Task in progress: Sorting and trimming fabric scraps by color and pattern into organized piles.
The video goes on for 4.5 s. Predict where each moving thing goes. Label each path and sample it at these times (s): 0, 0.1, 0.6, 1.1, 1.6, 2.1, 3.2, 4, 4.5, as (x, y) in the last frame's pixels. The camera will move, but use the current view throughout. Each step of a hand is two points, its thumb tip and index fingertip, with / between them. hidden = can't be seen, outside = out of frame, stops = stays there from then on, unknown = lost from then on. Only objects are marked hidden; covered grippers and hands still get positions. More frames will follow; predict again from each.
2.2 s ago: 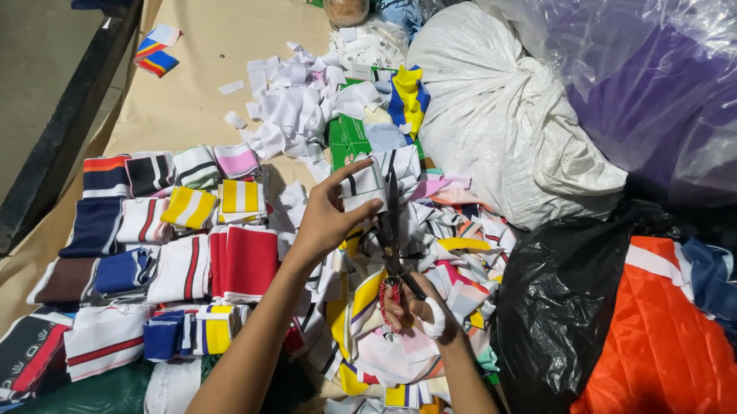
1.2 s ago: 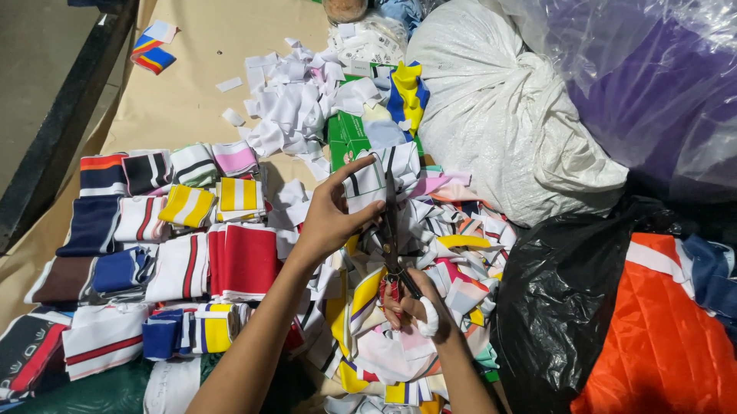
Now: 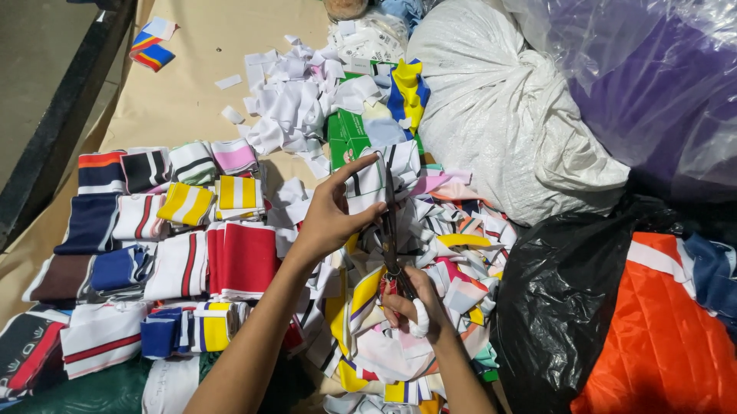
left hand: (382, 204)/(376, 152) (382, 205)/(376, 151) (385, 209)/(375, 151) (386, 208)/(378, 148) (386, 208)/(376, 148) (376, 190)/(368, 150) (381, 208)/(377, 150) (381, 211)/(377, 150) (379, 216)/(374, 150)
right hand: (381, 295)/(382, 294) (382, 296)/(383, 294) (381, 296)/(382, 298) (379, 295)/(382, 293) (379, 293)/(383, 298) (377, 296)/(383, 301) (400, 303)/(385, 293) (391, 299)/(387, 294) (396, 302)/(387, 293)

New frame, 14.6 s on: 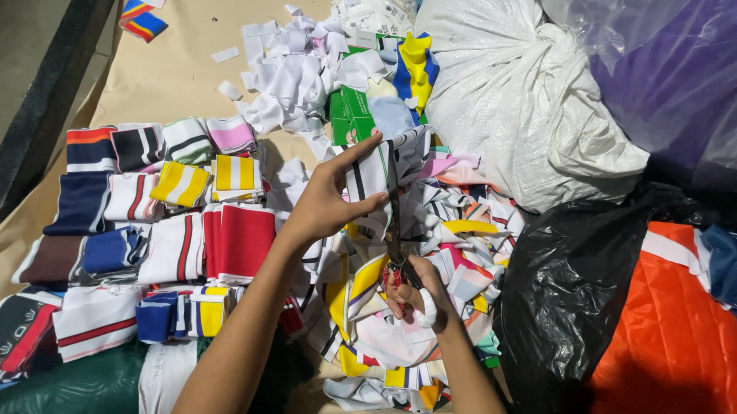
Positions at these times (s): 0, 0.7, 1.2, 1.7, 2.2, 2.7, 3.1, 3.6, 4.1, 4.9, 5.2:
left hand: (383, 197)/(379, 131) (385, 202)/(378, 130) (384, 203)/(379, 131) (379, 182)/(374, 132) (383, 192)/(375, 129) (384, 203)/(378, 128) (386, 203)/(381, 126) (387, 205)/(381, 125) (388, 208)/(382, 127) (383, 184)/(377, 129) (387, 196)/(378, 126)

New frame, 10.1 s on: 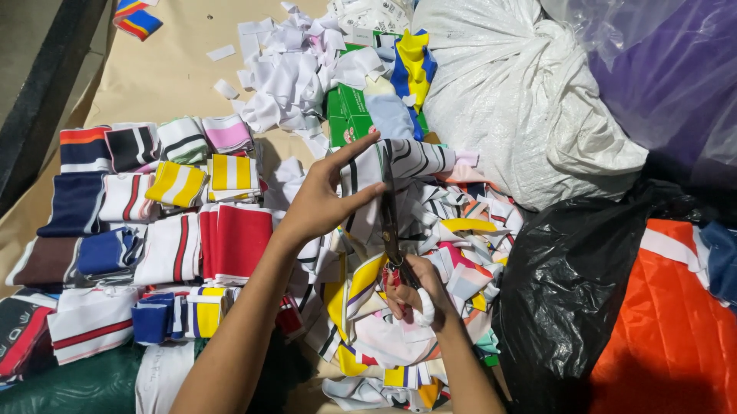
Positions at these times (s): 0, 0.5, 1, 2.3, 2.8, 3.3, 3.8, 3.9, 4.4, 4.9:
right hand: (392, 293)/(387, 287) (404, 298)/(387, 287) stops

